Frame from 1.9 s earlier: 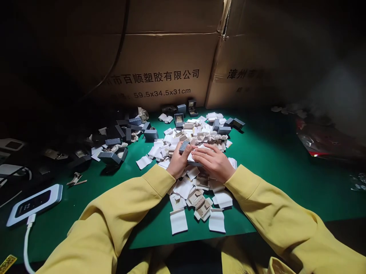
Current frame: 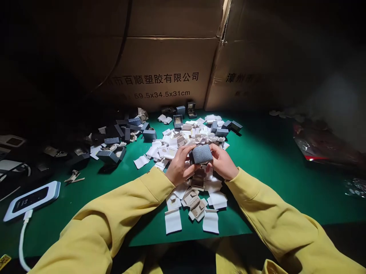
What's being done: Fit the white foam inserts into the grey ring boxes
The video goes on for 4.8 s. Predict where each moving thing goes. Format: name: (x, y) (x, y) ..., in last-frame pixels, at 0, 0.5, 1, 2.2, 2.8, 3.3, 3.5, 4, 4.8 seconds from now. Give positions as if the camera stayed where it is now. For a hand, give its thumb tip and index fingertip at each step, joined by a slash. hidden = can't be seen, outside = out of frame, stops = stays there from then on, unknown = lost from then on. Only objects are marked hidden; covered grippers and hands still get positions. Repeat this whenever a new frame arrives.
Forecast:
grey ring box: (202, 155) (226, 137) (246, 120) (226, 128) stops
grey ring box: (149, 135) (149, 135) (149, 135) (149, 135) (149, 135) (156, 133) (152, 125) (182, 149) (188, 150)
left hand: (198, 165)/(197, 147) (224, 149)/(219, 132) (247, 124)/(247, 110) (181, 144)/(177, 134) (153, 134)/(147, 125) (156, 134)/(158, 130) (158, 129)/(153, 128) (170, 133)/(188, 145) (182, 139)/(191, 143)
right hand: (203, 155)/(201, 153) (224, 147)/(223, 133) (234, 143)/(233, 143) (220, 148)/(217, 144) (212, 155)/(208, 152) (213, 154)/(208, 151) (216, 150)/(211, 150) (218, 149)/(212, 147) (198, 147)/(195, 146)

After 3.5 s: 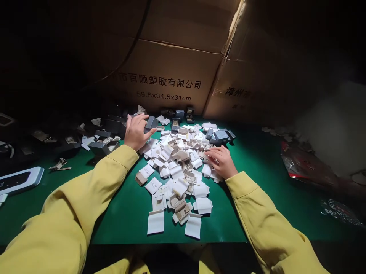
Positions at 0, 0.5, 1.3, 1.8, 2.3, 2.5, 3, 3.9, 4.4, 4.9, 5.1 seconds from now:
grey ring box: (150, 124) (176, 150) (181, 153) (175, 150) (172, 150) (173, 151) (172, 150) (174, 151) (179, 155) stops
white foam insert: hidden hidden hidden (187, 154) (190, 144) (195, 148) hidden hidden hidden hidden hidden
white foam insert: hidden hidden hidden hidden hidden hidden (183, 164) (195, 153) (194, 157) (205, 150) (203, 147)
left hand: (155, 129)/(151, 127) (166, 134)/(182, 148) (177, 142)/(186, 146) (172, 141)/(180, 147) (170, 140)/(181, 145) (169, 141)/(182, 144) (168, 141)/(181, 143) (171, 142)/(184, 144) (176, 147)/(188, 150) (175, 145)/(186, 147) (175, 145)/(186, 146)
right hand: (209, 157)/(204, 156) (210, 156)/(205, 153) (192, 152)/(189, 150) (191, 156)/(185, 149) (192, 154)/(199, 138) (195, 151)/(195, 147) (185, 174)/(185, 176) (199, 148)/(202, 148) (194, 151)/(197, 151) (205, 146)/(205, 149) (203, 148)/(204, 144)

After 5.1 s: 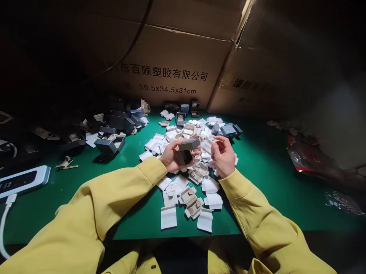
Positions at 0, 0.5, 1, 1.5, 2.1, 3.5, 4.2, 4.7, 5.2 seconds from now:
grey ring box: (188, 149) (191, 154) (190, 153) (191, 155) (194, 153) (198, 154) (200, 155) (198, 151) (199, 149)
white foam insert: (212, 142) (207, 147) (205, 149) (204, 154) (203, 149) hidden hidden hidden hidden
left hand: (184, 141)/(195, 141) (188, 142)/(200, 149) (187, 141)/(199, 147) (188, 140)/(200, 148) (191, 143)/(202, 147) (197, 151)/(201, 149) (198, 151)/(202, 151) (199, 153)/(201, 145) (197, 153)/(201, 143)
right hand: (212, 144)/(213, 139) (207, 146)/(207, 143) (208, 144)/(205, 142) (208, 153)/(206, 150) (209, 150)/(209, 151) (197, 163)/(193, 165) (195, 168)/(194, 169) (197, 160)/(195, 163) (198, 157)/(196, 158)

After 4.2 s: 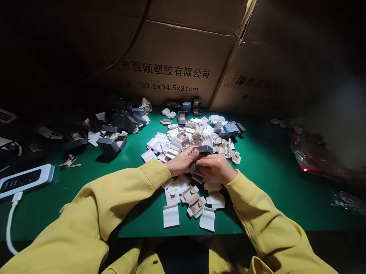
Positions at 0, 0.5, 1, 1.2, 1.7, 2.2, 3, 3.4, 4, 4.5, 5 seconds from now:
grey ring box: (202, 154) (200, 150) (201, 148) (200, 147) (199, 146) (198, 148) stops
left hand: (201, 150)/(204, 149) (201, 152)/(203, 144) (200, 152)/(203, 142) (198, 149)/(203, 144) (200, 153)/(202, 145) (199, 157)/(202, 144) stops
right hand: (197, 166)/(196, 168) (199, 159)/(197, 161) (200, 156)/(199, 157) (200, 156)/(195, 157) (200, 157)/(196, 151) (200, 157)/(195, 154) (199, 155)/(196, 153) (198, 156)/(196, 153) (197, 155)/(194, 152) (198, 154)/(195, 153) (197, 156)/(194, 155)

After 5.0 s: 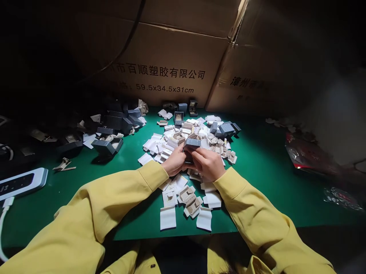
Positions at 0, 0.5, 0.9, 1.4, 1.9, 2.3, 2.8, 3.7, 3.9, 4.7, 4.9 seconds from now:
grey ring box: (192, 147) (186, 146) (184, 146) (185, 146) (185, 147) (186, 149) (182, 147) (168, 140) (169, 141) (162, 137) (163, 137)
white foam insert: hidden hidden hidden hidden hidden (208, 141) (202, 149) hidden hidden hidden hidden
white foam insert: (204, 219) (204, 219) (204, 219) (204, 219) (204, 219) (204, 219) (204, 219) (204, 219) (204, 216) (197, 209) (195, 212)
white foam insert: (169, 199) (169, 199) (169, 199) (169, 199) (169, 199) (169, 199) (169, 199) (169, 199) (167, 207) (168, 194) (168, 197)
left hand: (194, 156)/(196, 145) (185, 144)/(191, 140) (181, 141)/(192, 138) (181, 141)/(192, 139) (184, 142)/(193, 141) (188, 143)/(194, 140) (186, 142)/(193, 141) (171, 135)/(180, 131) (172, 136)/(181, 133) (164, 131)/(172, 129) (165, 133)/(173, 131)
right hand: (193, 156)/(191, 156) (205, 149)/(202, 139) (202, 150)/(199, 145) (203, 151)/(200, 137) unknown

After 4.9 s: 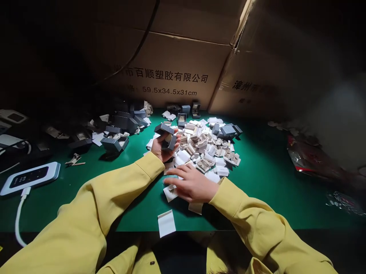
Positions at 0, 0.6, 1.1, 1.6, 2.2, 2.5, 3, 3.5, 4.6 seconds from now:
grey ring box: (166, 136) (167, 137) (181, 150) (188, 153) (192, 156) (192, 156) (191, 154) (194, 156) (195, 155)
white foam insert: hidden (185, 168) (202, 150) (198, 150) (196, 152) (199, 149) (198, 150) stops
white foam insert: (196, 207) (194, 199) stops
left hand: (169, 132)/(177, 131) (170, 133)/(178, 132) (184, 143)/(191, 140) (190, 148)/(194, 146) (195, 153)/(197, 154) (195, 154)/(196, 151) (192, 148)/(197, 145) (191, 146)/(200, 148) (193, 147)/(199, 151)
right hand: (174, 193)/(167, 187) (182, 170)/(178, 167) (202, 152)/(199, 143) (203, 153)/(198, 152) (201, 154)/(199, 150) (205, 152)/(203, 144) (205, 152)/(201, 146) (206, 152)/(203, 148) (204, 152)/(200, 151)

